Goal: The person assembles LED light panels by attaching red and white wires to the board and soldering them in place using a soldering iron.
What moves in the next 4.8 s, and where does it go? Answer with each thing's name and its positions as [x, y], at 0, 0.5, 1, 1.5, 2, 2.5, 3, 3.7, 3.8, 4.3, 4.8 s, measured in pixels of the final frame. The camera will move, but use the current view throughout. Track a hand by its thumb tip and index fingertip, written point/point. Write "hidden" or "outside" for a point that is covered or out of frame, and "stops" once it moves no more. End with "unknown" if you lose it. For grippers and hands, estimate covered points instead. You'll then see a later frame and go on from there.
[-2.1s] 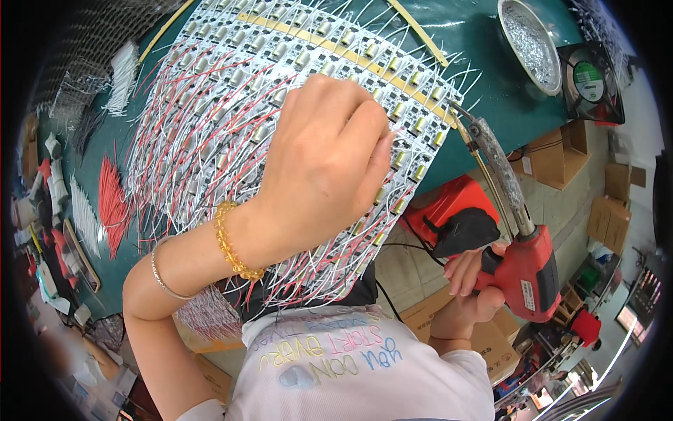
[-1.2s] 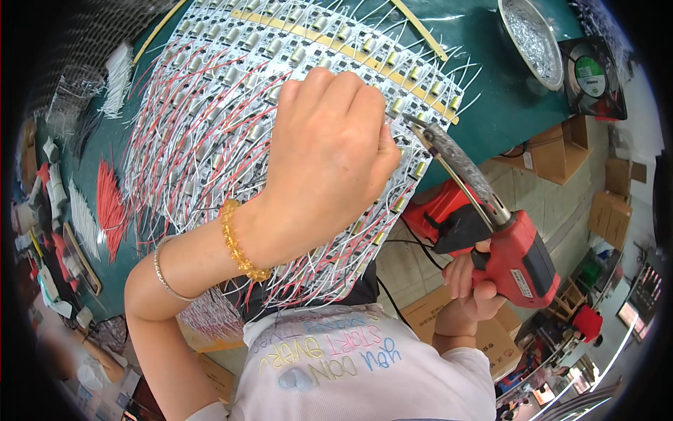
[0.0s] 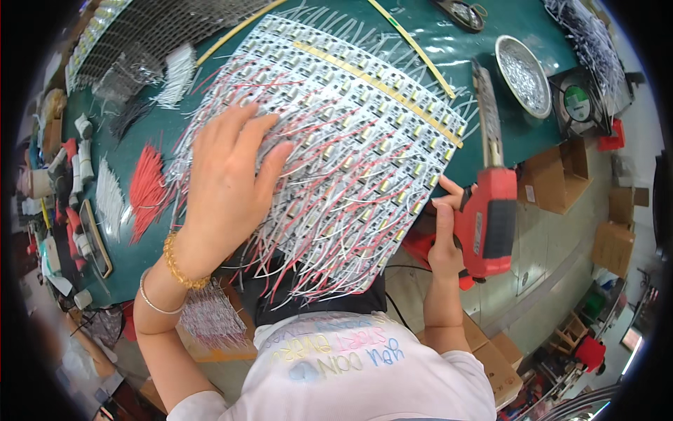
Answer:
red soldering gun: [492, 205] [504, 199] [506, 202] [510, 206] [521, 221] [524, 234] [523, 275] [507, 273] [506, 274] [503, 279] [502, 284]
small bunch of red wires: hidden hidden hidden [139, 144] [146, 115] [114, 113] [408, 155] [424, 164] [423, 165] stops
left hand: [292, 152]/[279, 119] [305, 155]/[286, 106] [142, 157]/[134, 148] [137, 156]/[135, 157] [134, 124]/[135, 123] [110, 115]/[115, 110] [392, 165]/[382, 166] [416, 175]/[407, 178] stops
right hand: [442, 203]/[438, 205] [454, 201]/[456, 188] [453, 209]/[478, 189] [463, 210]/[460, 205] [470, 225]/[476, 213] [475, 235]/[499, 214] [497, 306]/[496, 250] [502, 315]/[477, 270] [495, 316]/[471, 274] [479, 322]/[470, 274] [471, 326]/[474, 278]

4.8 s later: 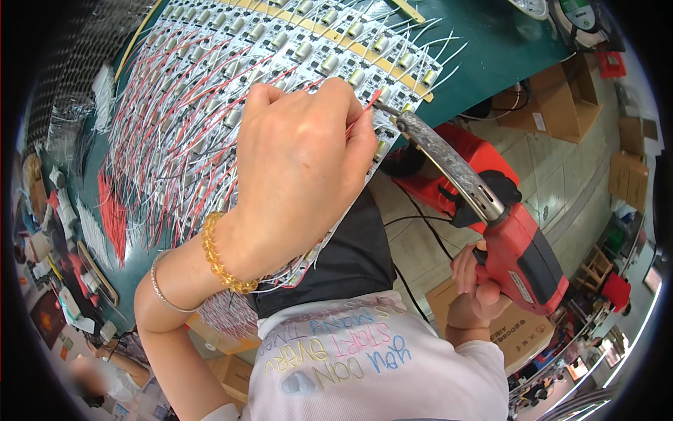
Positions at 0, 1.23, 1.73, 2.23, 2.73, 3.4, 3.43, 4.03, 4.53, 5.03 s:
red soldering gun: [518, 245] [522, 263] [512, 257] [513, 256] [528, 260] [540, 187] [541, 180] [527, 167] [529, 167] [555, 187]
small bunch of red wires: [368, 105] [393, 122] [392, 124] [395, 123] [398, 122] hidden hidden hidden hidden hidden
small bunch of white wires: hidden hidden hidden hidden hidden hidden hidden [90, 204] [74, 194] [75, 187]
left hand: [364, 119]/[348, 130] [384, 138]/[369, 146] [379, 137]/[375, 147] unknown
right hand: [480, 303]/[483, 236] [499, 315]/[486, 242] [479, 308]/[475, 248] [487, 307]/[477, 247] [502, 310]/[484, 232] [533, 222]/[506, 169] [533, 219]/[508, 165] [509, 212]/[487, 150] [516, 208]/[489, 149] [538, 232]/[514, 161]

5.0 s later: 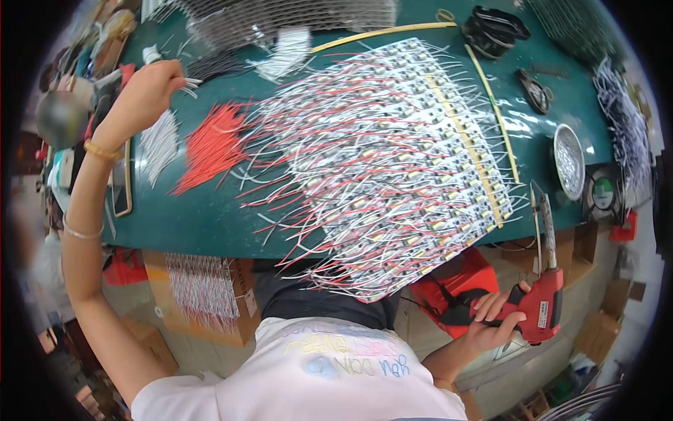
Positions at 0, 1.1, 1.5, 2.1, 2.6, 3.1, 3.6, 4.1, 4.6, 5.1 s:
red soldering gun: [543, 297] [533, 100] [509, 101] [494, 111] [504, 121] [518, 117] [530, 135] [502, 141] [499, 142] [513, 142]
small bunch of white wires: [189, 84] [361, 62] [356, 64] [363, 71] [364, 71] [363, 70] [363, 58] [375, 77] stops
left hand: [179, 83]/[175, 84] [376, 59]/[364, 70] [375, 61]/[365, 72] [376, 64]/[361, 71] [376, 65]/[362, 70] [377, 63]/[362, 70] [378, 52]/[365, 59] [388, 76]/[375, 81] stops
right hand: [527, 318]/[523, 278] [537, 122]/[507, 119] [507, 124]/[482, 121] [490, 136]/[472, 143] [481, 154]/[488, 134] [513, 143]/[493, 136] [527, 167]/[506, 153] [481, 177]/[487, 156] [472, 180]/[482, 158] [488, 176]/[495, 155]

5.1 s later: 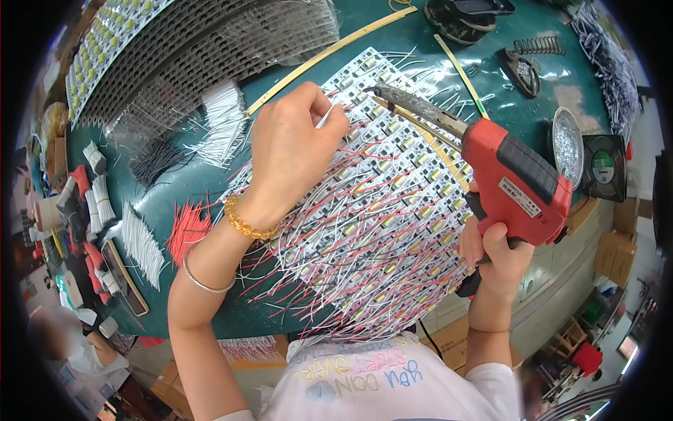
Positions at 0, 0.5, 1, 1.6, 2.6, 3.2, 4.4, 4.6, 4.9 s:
red soldering gun: [507, 168] [538, 199] [516, 178] [496, 161] [510, 167] [525, 194] [520, 190] [546, 211] [525, 216]
small bunch of white wires: [326, 116] [323, 122] [332, 102] [328, 102] [322, 110] [339, 123] [340, 128] [330, 111] [345, 140]
left hand: [341, 113]/[324, 121] [353, 106]/[337, 118] [332, 109]/[319, 115] [338, 108]/[325, 113] [337, 107]/[324, 111] [360, 118]/[345, 128] [352, 116]/[340, 124] [345, 110]/[331, 115] [370, 132]/[355, 141]
right hand: [481, 226]/[487, 178] [531, 253]/[505, 201] [509, 237]/[486, 188] [494, 211]/[473, 177] [505, 216]/[481, 177] [518, 255]/[494, 201] [505, 242]/[494, 198] [532, 266]/[511, 210] [512, 267]/[500, 217]

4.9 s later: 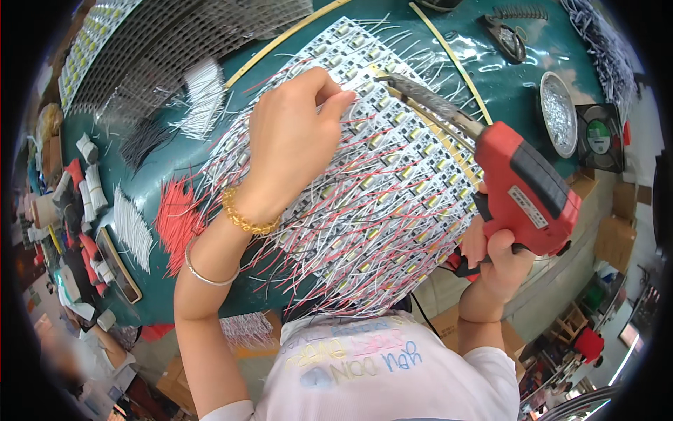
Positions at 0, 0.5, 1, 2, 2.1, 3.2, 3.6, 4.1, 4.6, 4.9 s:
red soldering gun: [518, 176] [500, 167] [515, 172] [517, 196] [512, 193] [515, 195] [535, 207] [536, 226] [514, 214] [527, 216]
small bunch of white wires: [324, 104] [352, 98] [353, 95] [343, 119] [339, 119] [341, 117] [288, 108] [361, 136] [367, 140] [368, 141]
left hand: [349, 95]/[335, 105] [353, 98]/[337, 106] [353, 100]/[340, 105] [366, 109]/[354, 116] [363, 110]/[351, 115] [366, 112]/[350, 115] [347, 91]/[338, 92] [381, 126]/[367, 134] [380, 133]/[367, 138] [380, 133]/[368, 138]
right hand: [508, 229]/[493, 181] [495, 216]/[478, 184] [507, 223]/[486, 182] [508, 247]/[490, 202] [505, 243]/[487, 203] [503, 244]/[488, 199] [520, 259]/[502, 204] [521, 281]/[503, 221] [502, 261]/[483, 227] [515, 266]/[495, 219]

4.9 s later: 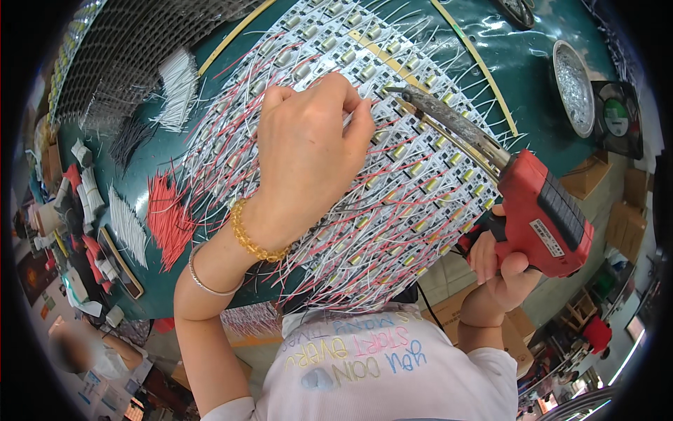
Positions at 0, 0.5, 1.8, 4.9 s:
red soldering gun: [538, 200] [525, 198] [533, 228] [529, 227]
small bunch of white wires: [348, 118] [346, 119] [345, 138] [354, 138]
left hand: [362, 108]/[347, 115] [360, 106]/[346, 116] [376, 122]/[359, 135] [375, 123]/[357, 134]
right hand: [524, 261]/[502, 202] [495, 259]/[500, 194] [519, 290]/[501, 223] [509, 281]/[502, 222]

